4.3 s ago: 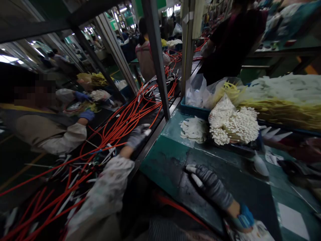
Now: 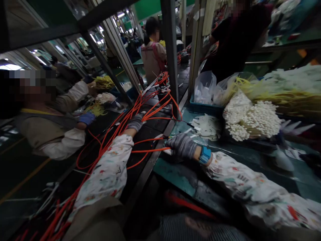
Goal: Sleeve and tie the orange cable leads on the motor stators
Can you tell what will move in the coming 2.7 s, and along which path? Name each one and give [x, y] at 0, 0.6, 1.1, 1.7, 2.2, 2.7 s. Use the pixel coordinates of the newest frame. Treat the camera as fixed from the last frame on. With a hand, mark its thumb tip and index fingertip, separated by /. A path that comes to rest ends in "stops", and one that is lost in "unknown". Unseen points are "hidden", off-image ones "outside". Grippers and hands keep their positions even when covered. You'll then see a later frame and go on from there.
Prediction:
motor stator with orange cable leads: [173, 143] [184, 156] [185, 157] [202, 159] [201, 160] [204, 161]
left hand: [150, 120]/[148, 113] [151, 177]/[155, 157] [134, 168]/[135, 165] [146, 147]/[142, 150] [189, 184]/[187, 167] [200, 156]/[199, 146]
right hand: [165, 150]/[168, 146] [176, 206]/[170, 194] [164, 156]/[148, 169] [228, 175]/[233, 193] [241, 193]/[237, 181] [247, 227]/[240, 205]

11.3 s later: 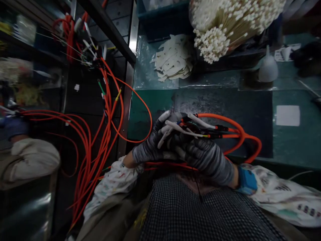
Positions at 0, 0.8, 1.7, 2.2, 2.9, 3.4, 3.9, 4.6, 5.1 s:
motor stator with orange cable leads: [182, 131] [196, 135] [201, 134] [205, 130] [183, 114] [184, 115] [183, 113] [184, 114] [184, 117]
white cable tie: hidden hidden hidden hidden hidden hidden hidden [239, 48] [207, 138]
left hand: [177, 160]/[174, 123] [187, 151]/[197, 128] [196, 147]/[194, 130] [198, 145]/[198, 121] [185, 127]/[189, 120] [196, 135]/[190, 125] [184, 133]/[190, 132] [192, 132]/[189, 130] [193, 133]/[190, 129]
right hand: [181, 151]/[172, 151] [194, 146]/[209, 110] unknown

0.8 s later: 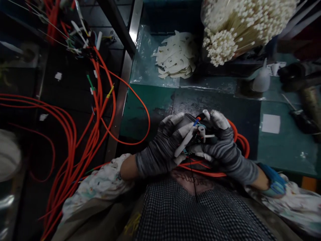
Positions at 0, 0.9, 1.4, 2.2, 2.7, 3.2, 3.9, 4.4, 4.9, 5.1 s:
motor stator with orange cable leads: [196, 136] [200, 136] [205, 132] [184, 114] [184, 116] [184, 113] [183, 114] stops
white cable tie: hidden hidden hidden hidden hidden hidden [253, 53] [210, 141] [200, 144] [201, 149]
left hand: [186, 151]/[199, 130] [194, 148]/[195, 131] [195, 146]/[200, 123] [183, 127]/[188, 121] [195, 137]/[189, 126] [182, 133]/[189, 133] [189, 132]/[187, 130] stops

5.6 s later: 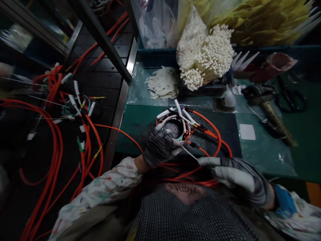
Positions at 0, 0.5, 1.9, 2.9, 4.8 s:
white cable tie: [190, 153] hidden hidden [189, 133] [192, 119]
left hand: [182, 146]/[178, 143] [181, 145]/[179, 144] [181, 145]/[176, 143] [163, 145]/[163, 139] [174, 147]/[171, 142]
right hand: [204, 167]/[192, 163] [176, 132]/[173, 136] [175, 128]/[171, 133] [187, 85]/[189, 75] [198, 173]/[184, 167]

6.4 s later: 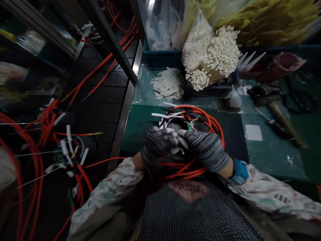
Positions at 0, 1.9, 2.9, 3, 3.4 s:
motor stator with orange cable leads: [178, 129] hidden [189, 149] [188, 150] [192, 148]
white cable tie: [195, 119] hidden [213, 164] [211, 165] [211, 161]
white cable tie: [182, 148] hidden [194, 174] [194, 175] [196, 172]
small translucent glue bottle: [234, 98] [237, 97] [203, 163] [202, 164] [205, 162]
right hand: [181, 138]/[178, 133] [235, 100]/[243, 95] [198, 165]/[194, 157] [196, 165]/[191, 157] [202, 162]/[201, 161]

